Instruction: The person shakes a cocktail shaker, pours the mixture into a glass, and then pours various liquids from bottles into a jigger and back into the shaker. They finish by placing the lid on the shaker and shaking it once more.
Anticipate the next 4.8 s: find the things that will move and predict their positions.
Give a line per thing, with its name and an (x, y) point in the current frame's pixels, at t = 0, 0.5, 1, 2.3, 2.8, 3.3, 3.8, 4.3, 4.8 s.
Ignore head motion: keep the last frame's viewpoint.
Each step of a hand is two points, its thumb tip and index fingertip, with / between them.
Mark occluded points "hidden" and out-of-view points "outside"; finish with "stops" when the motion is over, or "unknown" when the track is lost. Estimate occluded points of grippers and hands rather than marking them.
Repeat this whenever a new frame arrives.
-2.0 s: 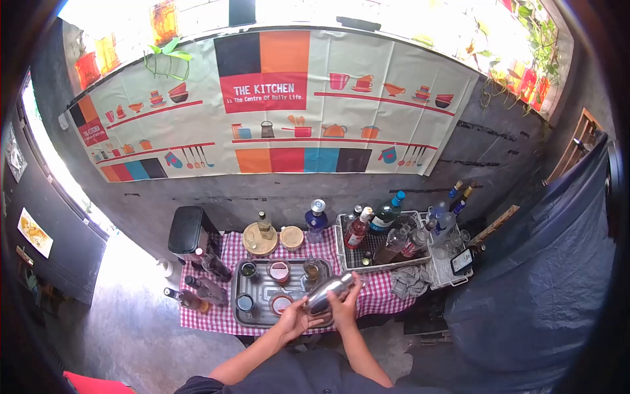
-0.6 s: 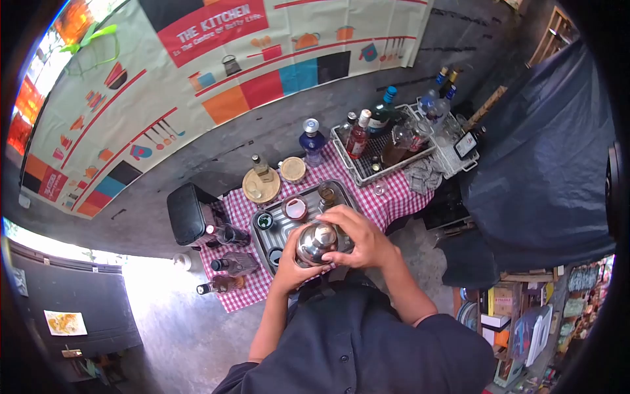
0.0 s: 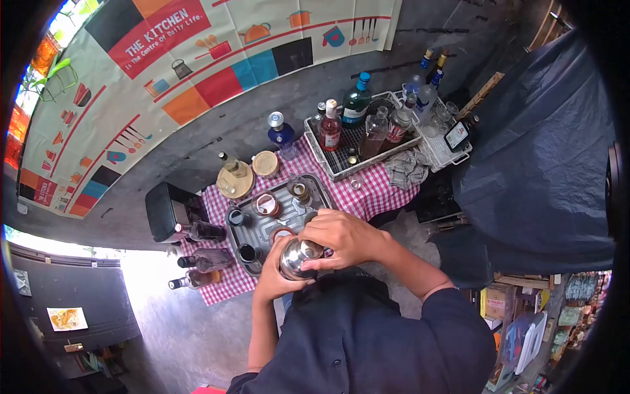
steel cocktail shaker cup: (289, 268) (312, 283) (311, 256) (326, 236) (328, 233) (339, 242) stops
steel shaker strainer lid: (300, 258) (318, 270) (310, 238) (330, 223) (326, 224) stops
small steel shaker cap: (311, 249) (324, 260) (367, 181) (373, 174) stops
left hand: (312, 282)/(296, 239) (322, 302)/(323, 251) (327, 265)/(304, 227) (339, 246)/(318, 218) (312, 255)/(303, 225) (293, 250)/(288, 225) (288, 252)/(288, 226) stops
right hand: (308, 269)/(303, 239) (326, 277)/(313, 253) (366, 193)/(362, 172) (344, 245)/(336, 205) (320, 242)/(326, 215) (323, 244)/(330, 221) stops

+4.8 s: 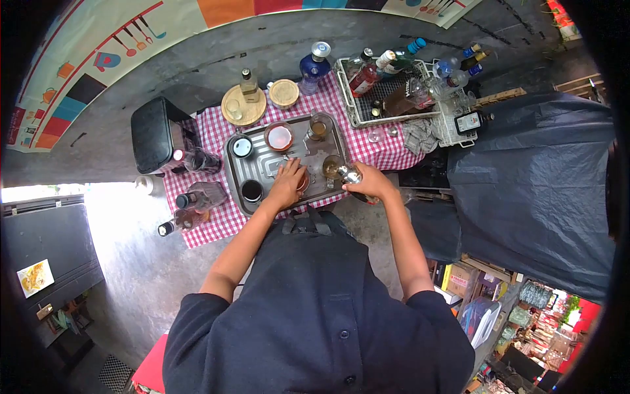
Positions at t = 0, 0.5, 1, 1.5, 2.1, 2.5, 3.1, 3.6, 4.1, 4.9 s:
steel cocktail shaker cup: (362, 192) (362, 192) (365, 193) (373, 193) (374, 193) (372, 190) (369, 187) (370, 189) (376, 191) (378, 189)
right hand: (346, 189)/(353, 169) (346, 189)/(352, 169) (347, 190)/(353, 168) (353, 190)/(362, 169) (354, 190)/(362, 170) (352, 190)/(357, 170) (349, 191)/(352, 170) (351, 191)/(355, 169) (355, 191)/(362, 171) (357, 189)/(366, 167)

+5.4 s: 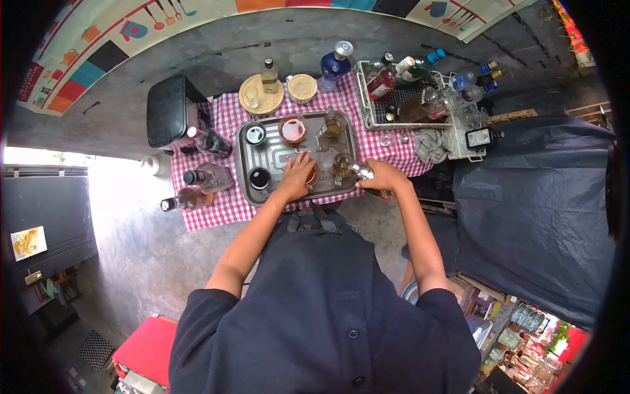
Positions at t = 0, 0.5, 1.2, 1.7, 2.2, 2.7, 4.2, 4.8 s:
steel shaker strainer lid: (361, 171) (362, 169) (354, 165) (358, 176) (367, 166) (356, 163) (351, 163) (356, 172)
right hand: (359, 186)/(369, 169) (358, 182)/(368, 165) (352, 181)/(361, 161) (357, 192)/(364, 170) (363, 182)/(374, 165) (354, 177)/(363, 156) (351, 178)/(359, 158) (356, 189)/(363, 167)

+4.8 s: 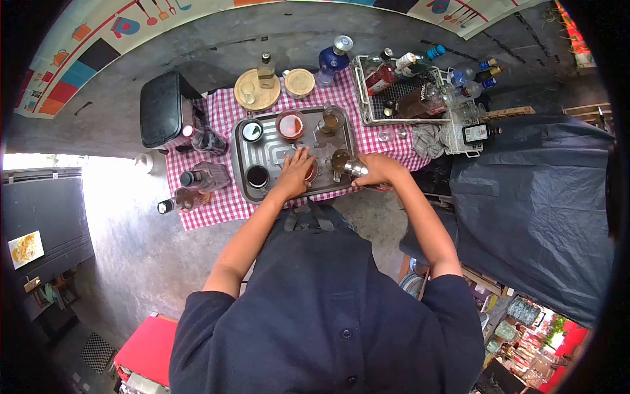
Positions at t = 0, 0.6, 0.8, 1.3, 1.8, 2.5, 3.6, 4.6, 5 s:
steel cocktail shaker cup: (378, 183) (379, 177) (375, 180) (367, 190) (357, 192) (359, 182) (349, 179) (334, 172) (328, 181)
right hand: (356, 186)/(362, 163) (358, 178)/(365, 155) (352, 179)/(362, 158) (346, 174)/(359, 166) (354, 162)/(343, 174) (368, 156)/(341, 168) (361, 154)/(333, 167) (356, 186)/(342, 186) (353, 179)/(336, 169)

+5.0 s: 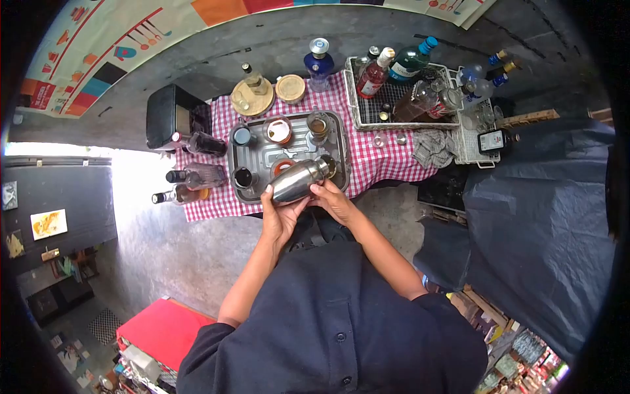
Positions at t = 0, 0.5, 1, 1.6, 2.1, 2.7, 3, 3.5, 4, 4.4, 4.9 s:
steel cocktail shaker cup: (289, 186) (299, 202) (341, 189) (399, 196) (414, 193) (437, 186) (440, 191) (458, 199) (440, 195) (437, 182) (445, 168)
steel shaker strainer lid: (317, 170) (309, 193) (349, 174) (401, 179) (417, 179) (448, 176) (452, 178) (469, 179) (456, 181) (449, 166) (458, 151)
small steel shaker cap: (402, 140) (402, 140) (402, 140) (400, 140) (418, 148) (469, 166) (473, 170) (488, 169) (476, 171) (460, 156) (465, 140)
left hand: (268, 184)/(290, 177) (301, 223)/(304, 182) (353, 205)/(341, 164) (414, 206)/(388, 174) (428, 206)/(405, 180) (449, 203)/(432, 175) (454, 204)/(437, 178) (461, 200)/(449, 174) (456, 203)/(438, 176) (455, 191)/(430, 173) (464, 179)/(436, 148)
right hand: (313, 185)/(305, 174) (304, 220)/(318, 176) (402, 158)/(407, 142) (396, 145)/(401, 134) (415, 154)/(413, 146) (468, 176)/(465, 156) (471, 181)/(465, 160) (491, 176)/(473, 152) (471, 188)/(465, 166) (458, 153)/(445, 151) (467, 169)/(453, 131)

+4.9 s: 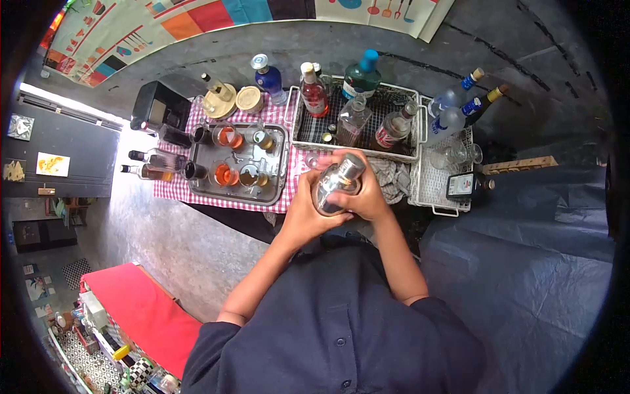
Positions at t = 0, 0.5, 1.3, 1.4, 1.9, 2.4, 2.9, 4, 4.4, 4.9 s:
steel cocktail shaker cup: (326, 197) (333, 200) (313, 191) (309, 196) (303, 195) (310, 195) (308, 191) (290, 177) (297, 170) (307, 160)
steel shaker strainer lid: (342, 179) (352, 181) (365, 176) (358, 182) (345, 171) (348, 171) (343, 168) stops
small steel shaker cap: (350, 166) (363, 170) (376, 160) (364, 170) (347, 166) (350, 169) (345, 164) stops
small clear shot glass: (312, 161) (312, 161) (312, 161) (312, 161) (312, 161) (312, 161) (312, 161) (312, 162) (327, 170) (344, 179)
left hand: (351, 216)/(320, 173) (352, 225)/(332, 173) (322, 214)/(306, 174) (319, 215)/(302, 182) (318, 210)/(299, 184) (325, 211)/(305, 181) (323, 204)/(299, 177) (299, 188)/(282, 164) (302, 182)/(290, 155) (312, 174)/(299, 147)
right hand: (333, 201)/(338, 153) (341, 197)/(348, 162) (369, 166)/(367, 157) (354, 176)/(359, 171) (341, 176)/(349, 158) (346, 176)/(354, 162) (342, 172)/(347, 157) (316, 173)/(309, 152) (323, 179)/(330, 159) (338, 188)/(350, 169)

